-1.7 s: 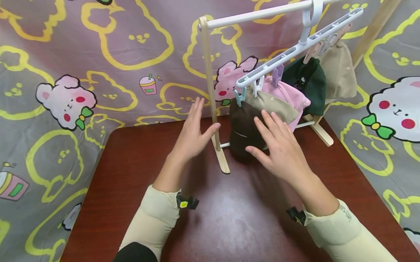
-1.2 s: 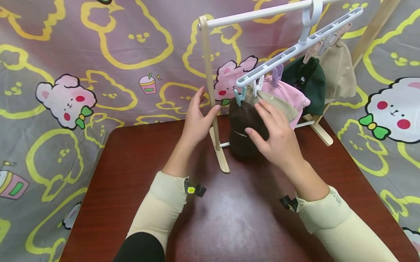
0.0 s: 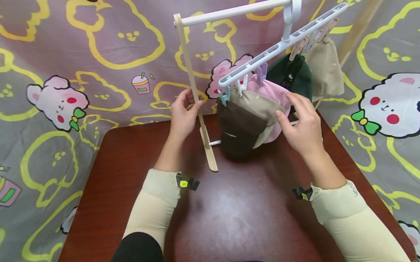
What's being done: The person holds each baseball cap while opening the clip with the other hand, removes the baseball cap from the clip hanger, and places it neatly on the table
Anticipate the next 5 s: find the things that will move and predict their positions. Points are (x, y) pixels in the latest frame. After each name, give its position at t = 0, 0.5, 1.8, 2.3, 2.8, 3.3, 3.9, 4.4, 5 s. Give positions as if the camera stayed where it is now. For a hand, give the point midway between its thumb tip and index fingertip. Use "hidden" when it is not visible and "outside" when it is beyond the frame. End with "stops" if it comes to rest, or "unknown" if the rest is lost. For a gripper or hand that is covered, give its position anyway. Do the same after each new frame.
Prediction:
wooden hanging rack: (192, 80) (177, 80) (166, 72) stops
pale blue clip hanger: (284, 44) (268, 46) (253, 43) (254, 44) (254, 43) (255, 42) (253, 43) (245, 45) (244, 45)
dark brown baseball cap: (237, 129) (221, 124) (208, 116) (207, 116) (206, 117) (206, 117) (206, 122) (198, 126) (204, 130)
beige Colorado baseball cap: (262, 113) (246, 113) (231, 107) (230, 106) (229, 106) (229, 106) (229, 106) (229, 106) hidden
left hand: (200, 95) (186, 94) (175, 85) (174, 85) (162, 85) (188, 83) (189, 85) (184, 85) (189, 88)
right hand: (282, 102) (331, 71) (315, 58) (315, 58) (315, 59) (323, 51) (222, 80) (182, 86) (186, 89)

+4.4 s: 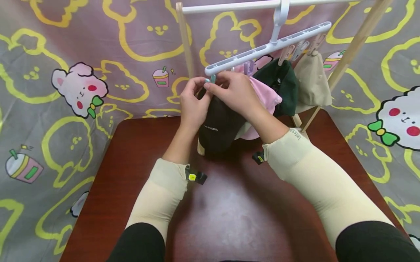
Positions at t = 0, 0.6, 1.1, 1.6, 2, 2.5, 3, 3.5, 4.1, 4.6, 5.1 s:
dark brown baseball cap: (219, 124) (224, 128) (225, 130) stops
left hand: (210, 83) (214, 86) (214, 94) (216, 96) (219, 93) (219, 93) (221, 91) (222, 90) (217, 94) stops
right hand: (208, 84) (212, 86) (216, 88) (212, 86) (213, 85) (213, 83) (213, 83) (213, 81) stops

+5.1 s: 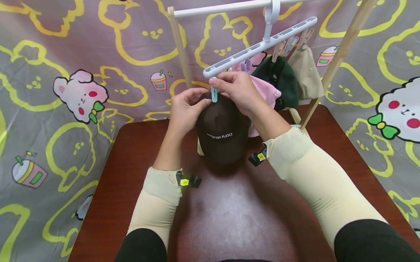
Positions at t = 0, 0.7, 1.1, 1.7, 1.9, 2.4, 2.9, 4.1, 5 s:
dark brown baseball cap: (222, 130) (223, 130) (222, 132) (213, 138) (208, 139) (191, 139) (172, 143) (144, 141) (142, 144)
left hand: (210, 95) (210, 95) (210, 99) (201, 108) (194, 108) (175, 111) (157, 116) (115, 123) (113, 134)

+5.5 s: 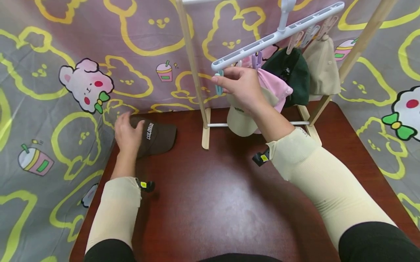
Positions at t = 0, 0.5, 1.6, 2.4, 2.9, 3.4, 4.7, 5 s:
dark brown baseball cap: (150, 137) (143, 135) (133, 126) stops
beige Colorado baseball cap: (242, 116) (242, 116) (242, 116) (242, 116) (242, 116) (242, 116) (250, 121) (252, 120)
left hand: (136, 116) (169, 141) (156, 131) (213, 78) (214, 67) (215, 69) (238, 87) (235, 83)
right hand: (214, 76) (214, 76) (214, 77) (214, 76) (224, 71) (231, 65) (236, 71) (238, 72)

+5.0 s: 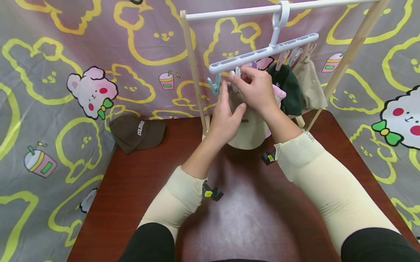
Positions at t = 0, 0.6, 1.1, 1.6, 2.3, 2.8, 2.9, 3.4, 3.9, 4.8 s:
left hand: (234, 90) (233, 82) (233, 82) (234, 83) (234, 83) (236, 85) (236, 85) (236, 88) (235, 88) (234, 99)
right hand: (236, 80) (237, 79) (233, 75) (233, 75) (234, 72) (235, 72) (235, 72) (235, 72) (235, 72) (233, 75)

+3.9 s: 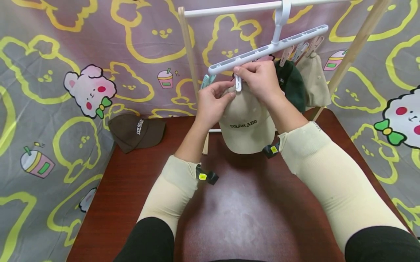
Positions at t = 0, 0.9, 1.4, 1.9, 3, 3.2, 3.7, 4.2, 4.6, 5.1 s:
beige Colorado baseball cap: (247, 122) (243, 128) (224, 139) (205, 146) (145, 169) (137, 169) (133, 166) (134, 163) stops
left hand: (235, 87) (234, 98) (225, 111) (201, 122) (116, 153) (105, 155) (102, 151) (98, 136) (158, 98) (218, 76)

